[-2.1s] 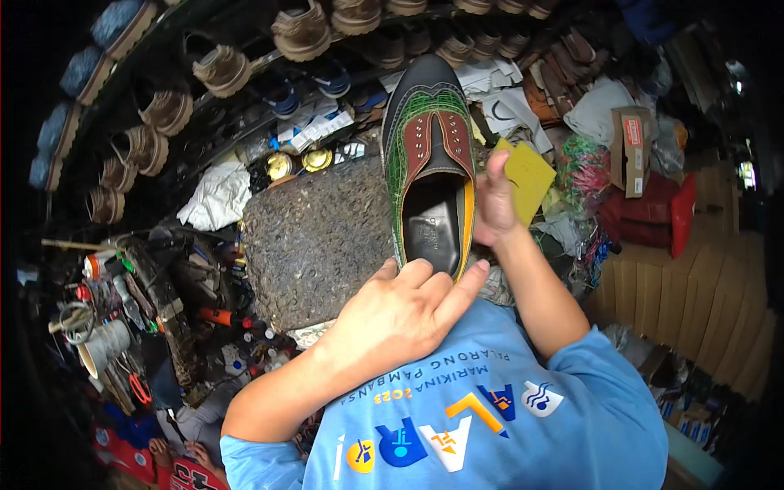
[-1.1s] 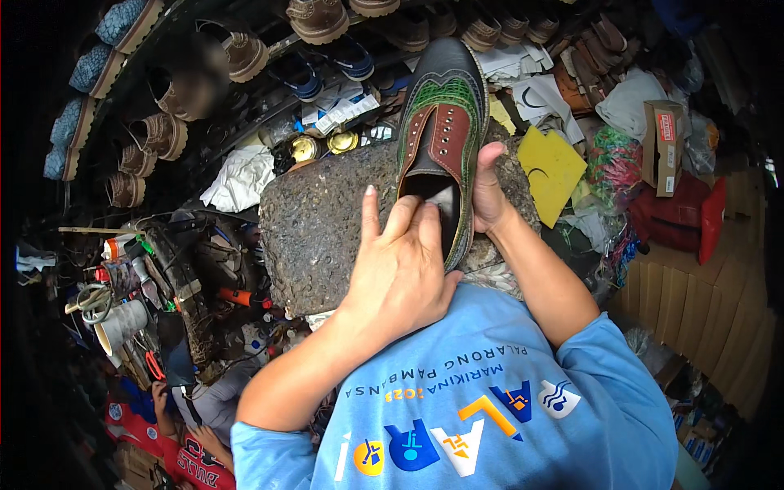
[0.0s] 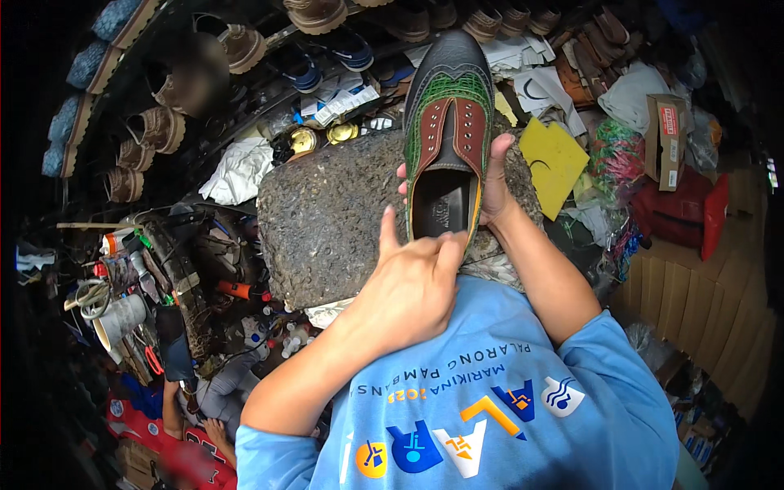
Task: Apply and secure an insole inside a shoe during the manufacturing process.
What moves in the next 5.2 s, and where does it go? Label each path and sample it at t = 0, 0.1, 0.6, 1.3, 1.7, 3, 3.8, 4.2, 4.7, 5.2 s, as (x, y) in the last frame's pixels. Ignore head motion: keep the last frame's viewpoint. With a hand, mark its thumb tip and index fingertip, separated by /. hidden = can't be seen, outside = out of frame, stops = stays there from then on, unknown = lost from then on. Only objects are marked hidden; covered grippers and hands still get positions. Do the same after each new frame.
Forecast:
green, brown and black wingtip shoe: (448, 147) (445, 148) (480, 147) (486, 126) (468, 114) (451, 127) (444, 139) (438, 135) (434, 120) (457, 113)
left hand: (443, 285)/(460, 232) (426, 292)/(449, 241) (406, 276)/(418, 227) (472, 261)/(480, 201) (470, 268)/(463, 202) (489, 265)/(440, 192) (449, 274)/(431, 226) (366, 248)/(362, 219) (473, 253)/(459, 175) (350, 241)/(344, 224)
right hand: (518, 139)/(419, 127) (517, 141)/(417, 129) (544, 165)/(452, 113) (542, 130)/(424, 140) (525, 119)/(426, 122) (509, 133)/(424, 121) (503, 133)/(429, 115) (530, 128)/(411, 115) (499, 121)/(419, 106) (546, 123)/(438, 86)

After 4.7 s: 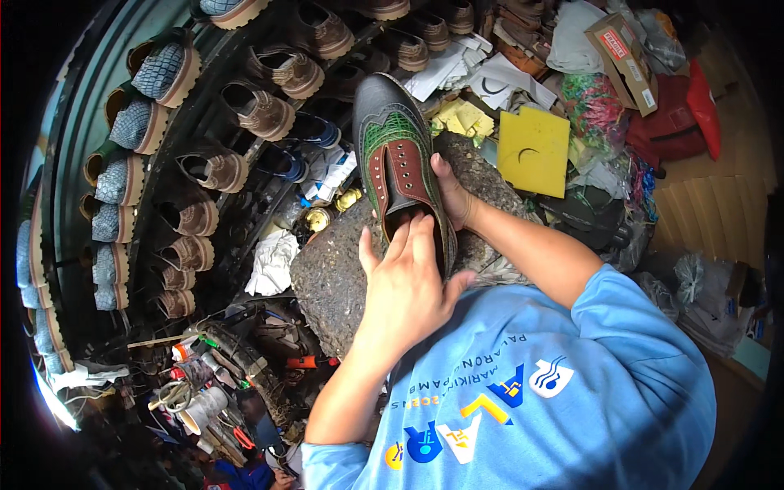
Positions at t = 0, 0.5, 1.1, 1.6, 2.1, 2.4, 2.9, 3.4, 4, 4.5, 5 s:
green, brown and black wingtip shoe: (402, 169) (415, 156) (110, 221) hidden hidden hidden hidden hidden hidden hidden hidden
green, brown and black wingtip shoe: hidden hidden hidden hidden hidden hidden (58, 193) (353, 234) stops
black half insole: hidden hidden hidden hidden hidden hidden hidden (421, 265) (388, 246) (416, 234) (296, 334)
left hand: (468, 272)/(426, 215) (355, 303)/(344, 293) (237, 388)/(139, 443) unknown
right hand: (440, 152)/(380, 167) (477, 132)/(381, 147) (289, 296)/(203, 189) (465, 282)/(453, 281) (528, 229)/(527, 216) (507, 279)/(507, 263) (431, 275)/(403, 247) (438, 182)/(428, 189) (457, 374)/(403, 192) (523, 166)/(409, 197) (481, 292)/(457, 236)

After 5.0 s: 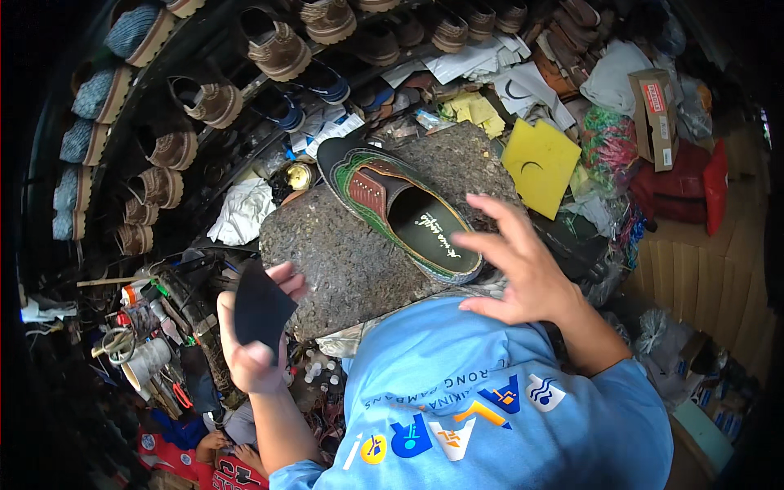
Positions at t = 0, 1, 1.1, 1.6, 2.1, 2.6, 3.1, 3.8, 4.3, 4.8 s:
green, brown and black wingtip shoe: (394, 208) (409, 192) (419, 181) (414, 180) (412, 173) (411, 174) (404, 174) (402, 183) (399, 185) (402, 216)
black half insole: (261, 309) (304, 298) (304, 298) (304, 298) (304, 298) (304, 298) hidden hidden hidden (308, 293)
left hand: (264, 346)/(258, 295) (432, 338)/(430, 318) (436, 342)/(433, 312) (446, 328)/(423, 281) (476, 315)/(429, 236) (467, 319)/(425, 233) (441, 244)/(395, 228) (394, 222)/(390, 218) (367, 277)/(390, 246) (319, 310)/(286, 300)
right hand: (468, 300)/(464, 238) (489, 149)/(415, 159) (503, 142)/(395, 149) (480, 137)/(398, 145) (475, 127)/(393, 140) (470, 124)/(392, 141) (444, 124)/(377, 142) (431, 146)/(377, 159) (445, 133)/(377, 150) (433, 172)/(437, 148)

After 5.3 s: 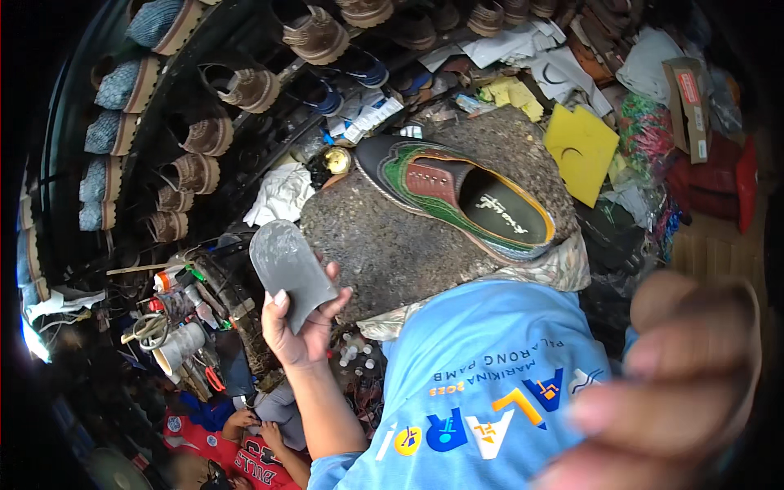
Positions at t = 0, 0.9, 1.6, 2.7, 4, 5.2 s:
green, brown and black wingtip shoe: (451, 196) (451, 196) (482, 214) (449, 203) (462, 211) (459, 200)
black half insole: (292, 272) (516, 224) (511, 215) (515, 226) (488, 214) (476, 221)
left hand: (279, 297)/(290, 252) (481, 270)/(491, 229) (451, 230)/(471, 222) (493, 256)/(494, 234) (490, 248)/(482, 245) (469, 263)/(473, 253)
right hand: (561, 448)/(564, 431) (574, 267)/(594, 188) (532, 243)/(549, 226) (524, 260)/(538, 208) (522, 229)/(533, 224) (529, 238)/(528, 231)

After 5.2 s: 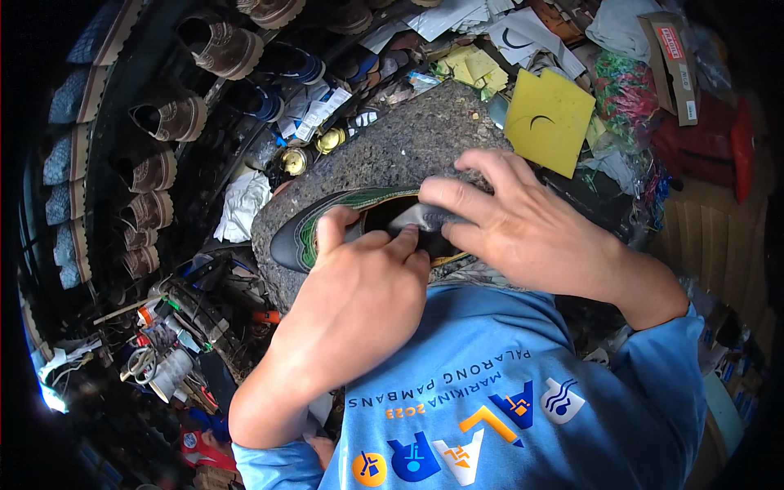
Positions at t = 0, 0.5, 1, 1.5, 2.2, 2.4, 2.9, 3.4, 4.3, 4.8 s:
green, brown and black wingtip shoe: (361, 223) (370, 224) (374, 163) (366, 139) (367, 146) (364, 143) (371, 154) (364, 165) (395, 146) (403, 132)
black half insole: (416, 223) (420, 223) (389, 202) (396, 207) (405, 213) (407, 215) (383, 196) (387, 206) (405, 206) (419, 162)
left hand: (401, 281)/(409, 266) (414, 278)/(417, 268) (239, 217)/(267, 188) (379, 207)/(380, 181) (371, 231)/(386, 181) (373, 214)/(375, 179) (275, 233)/(290, 186) (422, 290)/(406, 243) (430, 301)/(409, 252) (481, 272)/(434, 186)
right hand: (473, 242)/(475, 231) (496, 247)/(500, 235) (415, 271)/(418, 267) (408, 271)/(402, 252) (407, 276)/(409, 270) (410, 272)/(413, 269) (405, 271)/(407, 257) (447, 262)/(433, 236) (465, 104)/(378, 121) (469, 79)/(383, 115)

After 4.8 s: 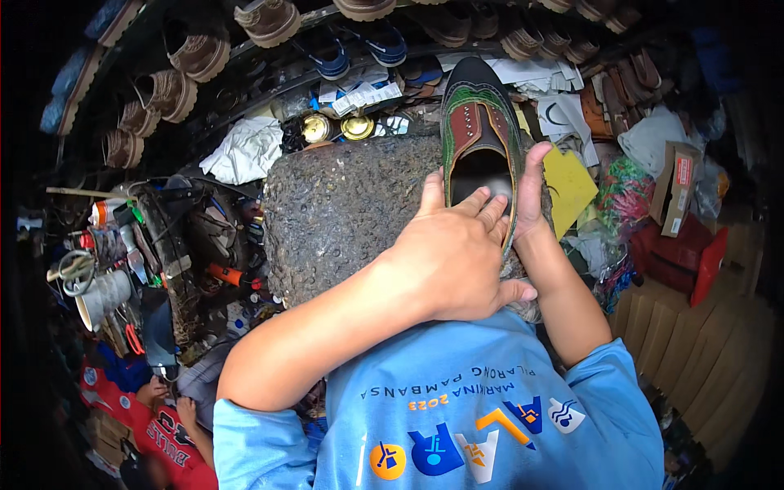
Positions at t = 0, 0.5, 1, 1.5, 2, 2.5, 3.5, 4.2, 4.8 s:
green, brown and black wingtip shoe: (480, 153) (478, 154) (475, 158) (477, 163) (473, 160) (471, 170) (477, 173) (481, 160) (464, 156)
black half insole: (481, 184) (477, 199) (472, 206) (471, 221) (469, 206) (464, 228) (477, 237) (485, 215) (451, 180)
left hand: (524, 290)/(499, 209) (509, 305)/(483, 224) (477, 311)/(481, 233) (451, 320)/(469, 265) (477, 294)/(491, 233) (433, 290)/(461, 246) (447, 308)/(484, 257) (516, 330)/(478, 250) (505, 274)/(467, 200)
right hand: (557, 142)/(466, 131) (561, 143)/(464, 127) (558, 151)/(459, 131) (556, 154)/(456, 133) (551, 153)/(452, 134) (555, 166)/(458, 136) (557, 167)/(459, 139) (557, 149)/(464, 132) (539, 143)/(446, 127)

